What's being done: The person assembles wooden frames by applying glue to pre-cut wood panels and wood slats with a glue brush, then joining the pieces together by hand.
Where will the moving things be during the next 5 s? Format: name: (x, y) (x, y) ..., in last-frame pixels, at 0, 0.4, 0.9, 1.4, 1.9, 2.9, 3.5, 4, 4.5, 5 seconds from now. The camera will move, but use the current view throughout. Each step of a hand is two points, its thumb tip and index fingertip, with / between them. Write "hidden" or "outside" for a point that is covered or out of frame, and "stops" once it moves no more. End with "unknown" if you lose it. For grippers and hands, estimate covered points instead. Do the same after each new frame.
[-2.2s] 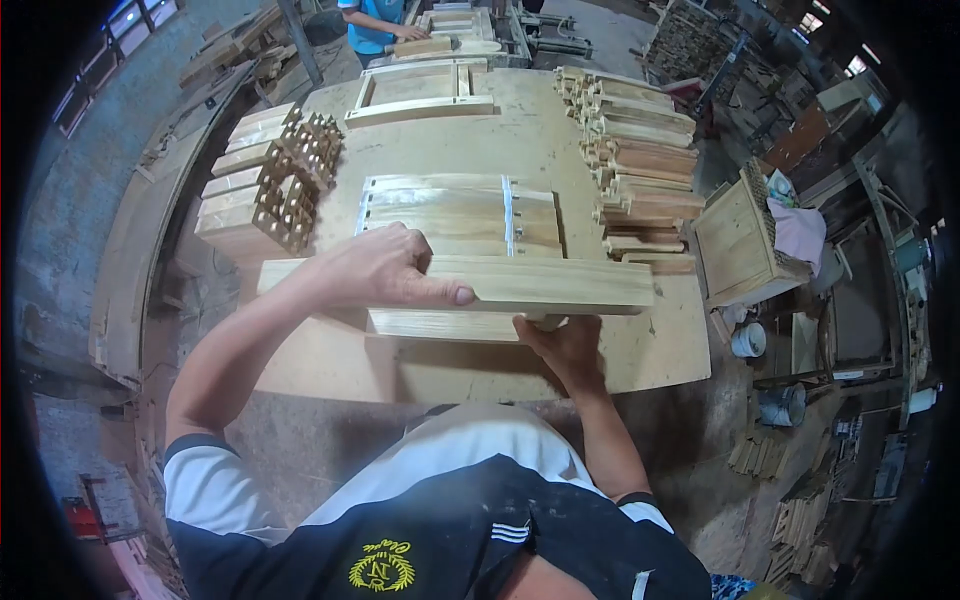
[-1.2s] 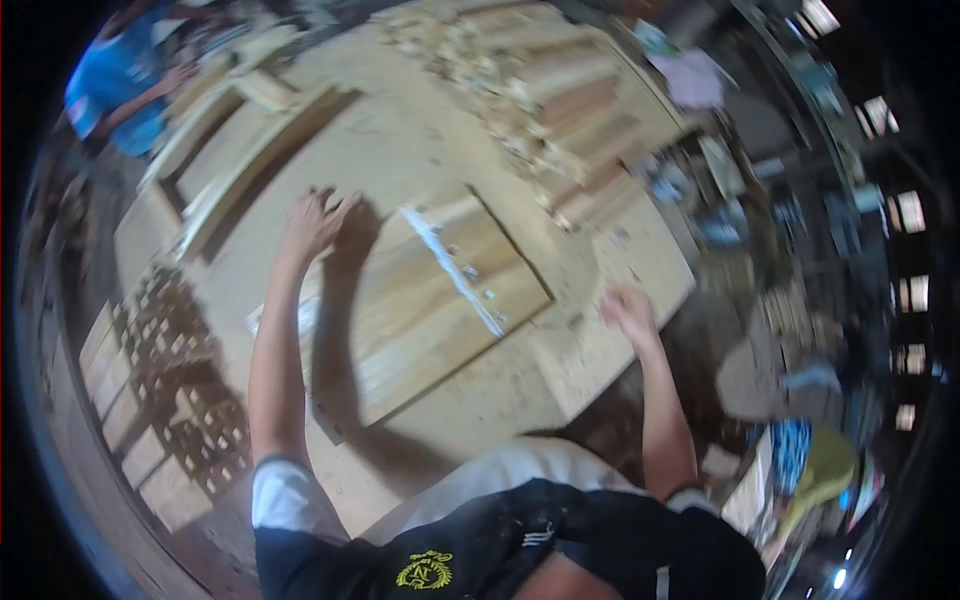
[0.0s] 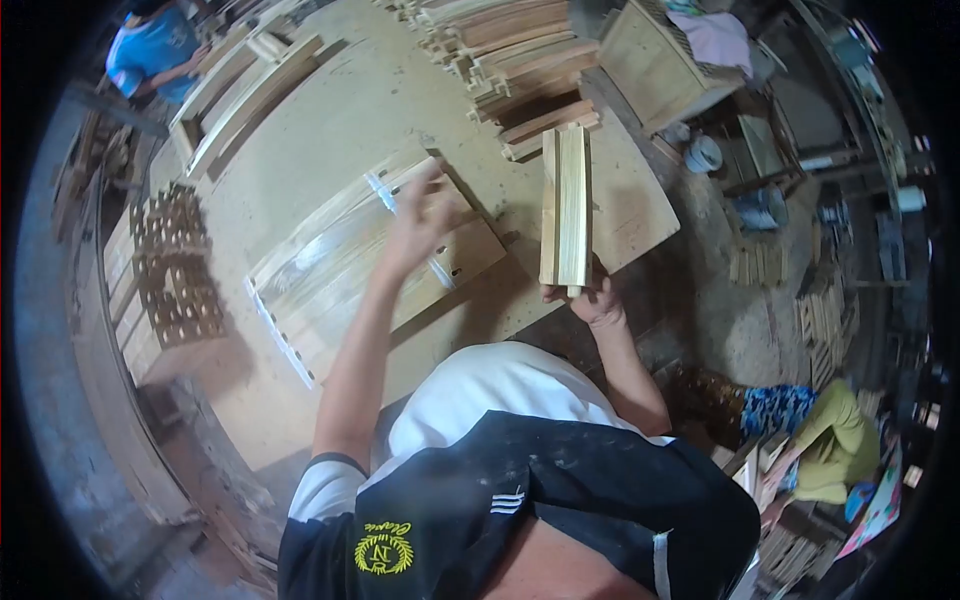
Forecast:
short grooved wooden slat: (566, 207) (488, 226) (433, 238) (456, 273) (452, 302) stops
short wooden block with tenons: hidden hidden hidden hidden (190, 426) (145, 444) (161, 493) (194, 504) (199, 490) (201, 499)
left hand: (454, 199)/(438, 165) (521, 277)/(509, 224) (477, 295)/(449, 252) (465, 295)/(444, 290) (322, 403)/(310, 332) (154, 403)/(156, 432) (199, 494)/(188, 464) (240, 490)/(244, 457) (203, 452)/(198, 420) (236, 456)/(225, 443)
right hand: (590, 266)/(559, 248) (569, 272)/(556, 282) (476, 298)/(456, 267) (478, 306)/(465, 291) (529, 275)/(530, 257) (373, 425)/(377, 416) (306, 446)/(308, 437) (209, 464)/(209, 428) (244, 447)/(221, 422) (271, 445)/(241, 435)

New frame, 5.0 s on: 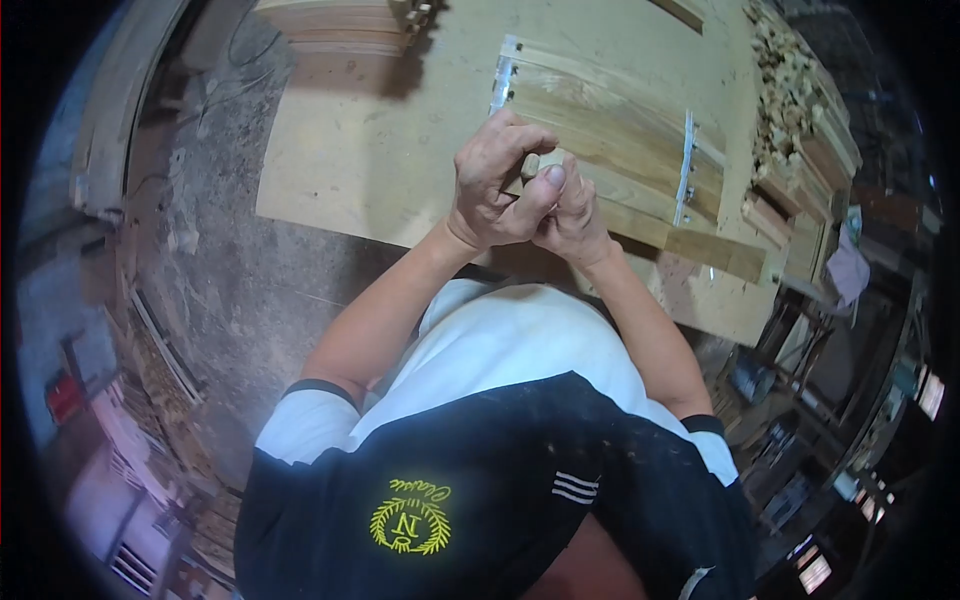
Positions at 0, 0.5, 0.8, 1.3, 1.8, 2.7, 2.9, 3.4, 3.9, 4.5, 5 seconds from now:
short wooden block with tenons: (543, 168) (533, 216) (544, 240) (525, 138) (551, 180) (538, 149) (522, 167) (532, 183) (537, 198) (518, 162) (518, 162)
left hand: (557, 173)/(553, 137) (578, 215)/(549, 168) (590, 218)/(556, 195) (314, 114)/(392, 55) (476, 151)/(520, 168) (455, 116)/(506, 139) (398, 113)/(447, 111) (412, 158)/(472, 157) (499, 254)/(513, 181) (470, 106)/(490, 104) (544, 115)/(535, 139)
right hand: (521, 200)/(541, 152) (527, 238)/(536, 181) (525, 237)/(534, 182) (517, 236)/(560, 122) (525, 217)/(546, 161) (512, 187)/(522, 145) (507, 203)/(512, 162) (513, 214)/(525, 176) (519, 228)/(521, 197) (668, 295)/(663, 281) (757, 247)/(741, 242)

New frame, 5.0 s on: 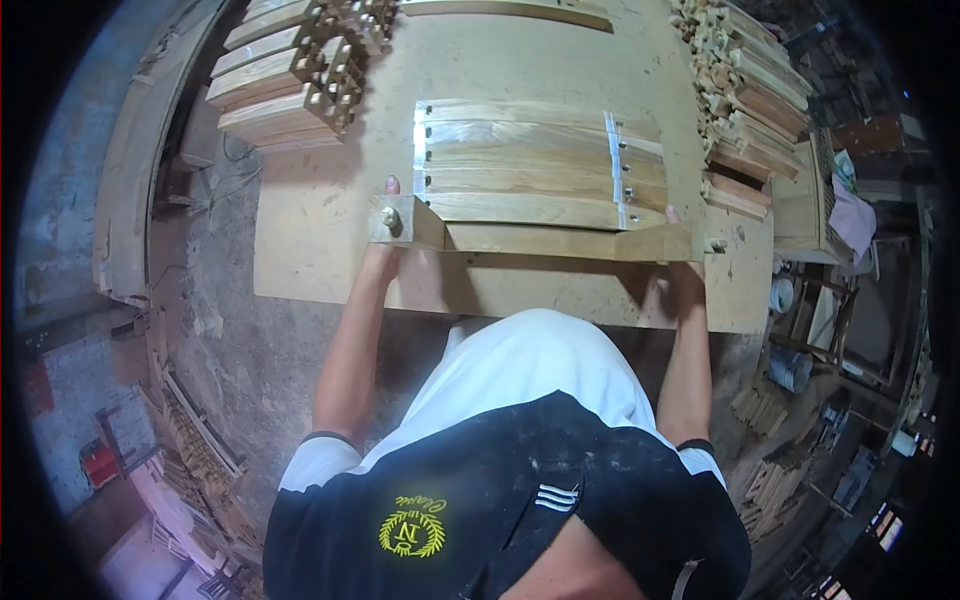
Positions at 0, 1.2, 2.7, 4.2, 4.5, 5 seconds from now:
short grooved wooden slat: (660, 243) (660, 243) (656, 208) (668, 58) (601, 41) (595, 28)
short wooden block with tenons: (408, 223) hidden hidden (405, 15) (433, 23) (434, 21)
long wooden rail with mortises: (533, 242) (566, 218) (627, 163) (584, 60) (541, 69) (536, 68)
long wooden rail with mortises: (533, 213) (533, 213) (533, 213) (553, 27) (525, 2) outside
left hand: (391, 181)/(412, 199) (347, 212)/(359, 157) (754, 291)/(737, 247) (685, 66)/(618, 34) (596, 62)/(561, 40) (591, 46)/(575, 29)
right hand: (676, 212)/(663, 215) (779, 209)/(779, 197) (717, 272)/(746, 235) (736, 170)/(751, 156) (711, 203)/(716, 200) (720, 189)/(720, 192)

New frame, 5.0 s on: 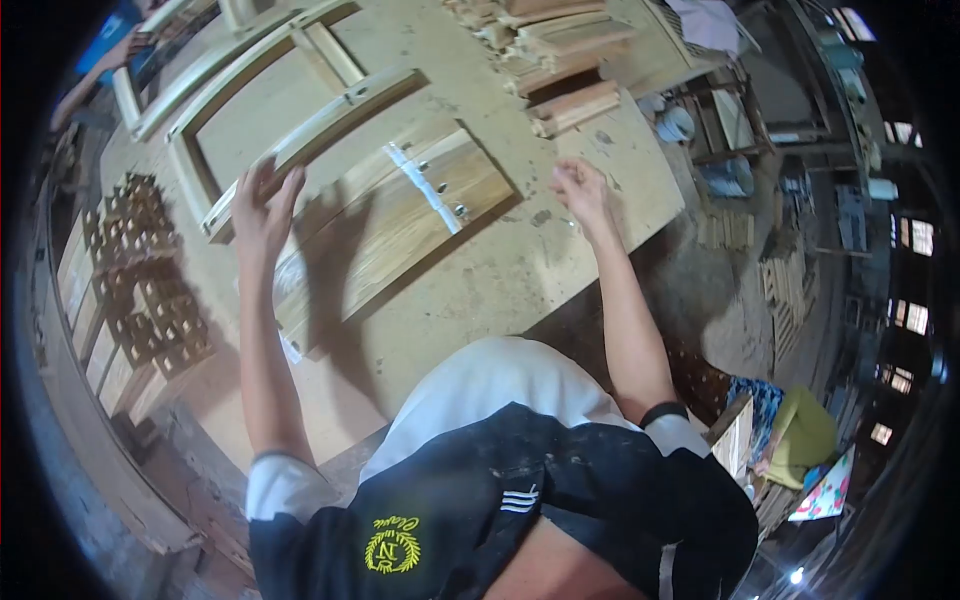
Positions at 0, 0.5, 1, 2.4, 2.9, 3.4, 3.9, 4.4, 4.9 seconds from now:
short grooved wooden slat: (576, 108) (577, 103) (626, 170) (464, 194) (442, 170) (450, 197) stops
short wooden block with tenons: hidden hidden hidden hidden hidden (225, 542) (175, 496) (195, 538) (236, 469)
left hand: (297, 172)/(272, 160) (390, 324)/(375, 314) (581, 294)/(566, 276) (533, 177)/(518, 183) (465, 178)/(440, 160) (396, 358)/(307, 346) (181, 461)/(178, 465) (232, 554)/(214, 531) (211, 494)/(218, 471)
right hand: (554, 170)/(558, 166) (570, 93)/(596, 111) (698, 200)/(654, 178) (521, 232)/(500, 212) (495, 229)/(483, 215) (550, 247)/(545, 224) (487, 345)/(487, 329) (414, 408)/(408, 393) (262, 453)/(220, 446)

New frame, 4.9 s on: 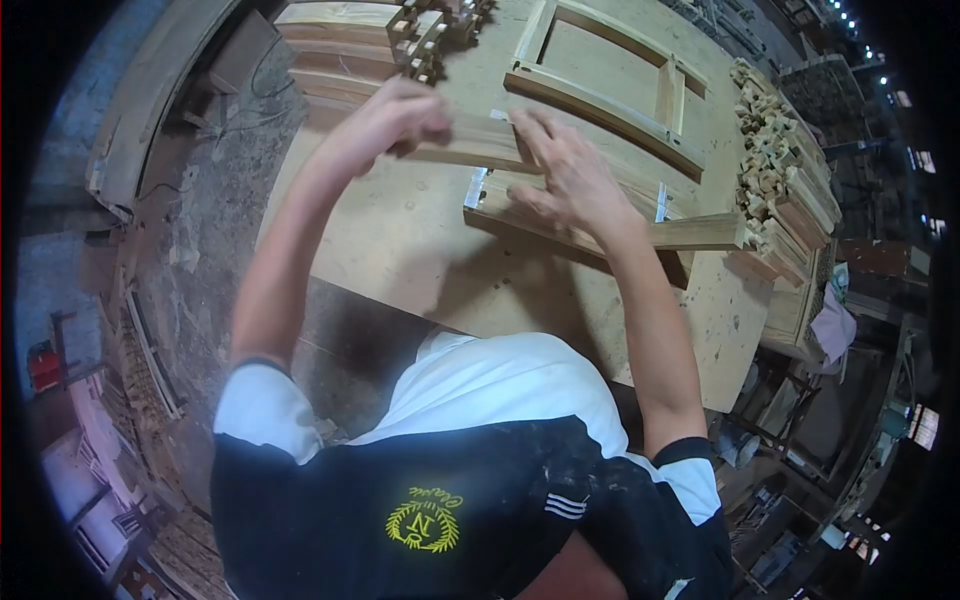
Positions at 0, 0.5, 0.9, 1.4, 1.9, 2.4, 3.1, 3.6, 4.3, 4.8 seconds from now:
short grooved wooden slat: (698, 232) (698, 232) (698, 232) (698, 232) (698, 232) (698, 232) (698, 232) (698, 232) (704, 198) (683, 205)
short wooden block with tenons: (462, 142) (506, 119) (513, 111) (503, 142) stops
long wooden rail with mortises: (570, 240) (570, 240) (570, 240) (570, 240) (568, 267) (672, 173) (672, 151) (737, 179) (799, 224) (846, 295)
left hand: (439, 109)/(449, 118) (526, 76)/(504, 60) (514, 101)/(498, 73) (442, 147)/(448, 161) (430, 198)/(457, 209) (491, 82)/(507, 66) (562, 52)/(574, 42) (644, 76)/(640, 48) (809, 270)/(800, 220) (888, 273)/(885, 186)
right hand: (520, 170)/(525, 115) (473, 160)/(486, 124) (483, 157)/(492, 118) (686, 273)/(692, 274) (708, 302)/(699, 299) (837, 298)/(829, 277) (809, 227)/(810, 222) (824, 242)/(823, 242) (758, 264)/(772, 242) (761, 275)/(771, 254)

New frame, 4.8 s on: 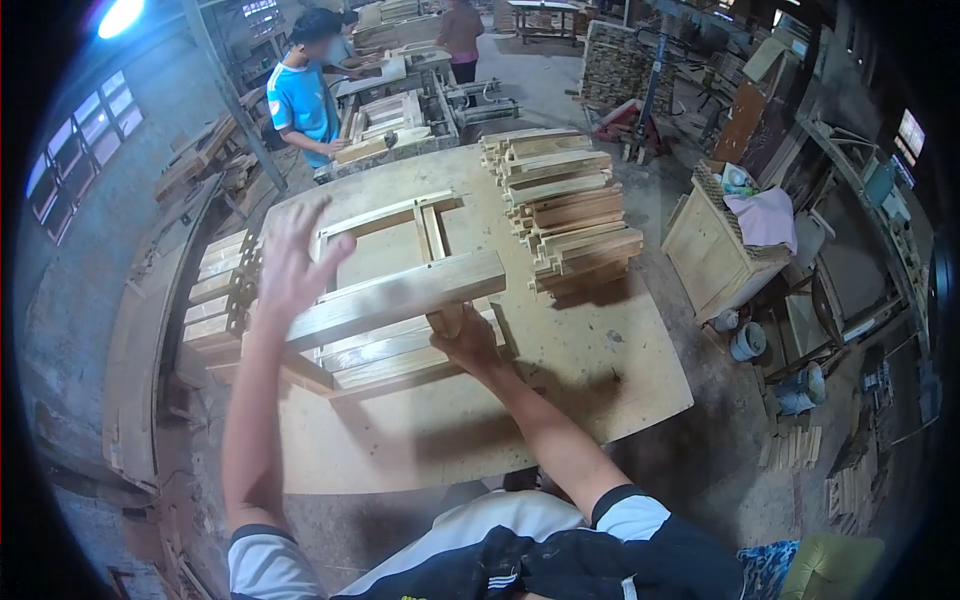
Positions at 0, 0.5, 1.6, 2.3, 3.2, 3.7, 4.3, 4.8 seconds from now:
short grooved wooden slat: (446, 319) (448, 337) (426, 234) stops
short wooden block with tenons: (307, 372) (298, 379) (323, 244) stops
long wooden rail with mortises: (382, 300) (364, 311) (384, 276) stops
long wooden rail with mortises: (402, 375) (392, 373) (394, 198) stops
short grooved wooden slat: hidden (551, 257) (561, 254) (592, 387) (445, 317) (444, 339) (474, 358) (474, 358)
left hand: (360, 249)/(322, 217) (356, 304)/(329, 308) (416, 337)/(403, 297) (494, 379)/(508, 372) (434, 305)/(435, 306) (435, 330)/(428, 329) (406, 421)/(367, 393) (245, 370)/(229, 391)
right hand: (430, 334)/(457, 304) (406, 339)/(425, 315) (558, 243)/(562, 253) (554, 387)/(553, 367) (446, 359)/(450, 351) (448, 367)/(444, 352) (503, 398)/(514, 381) (499, 425)/(512, 412)

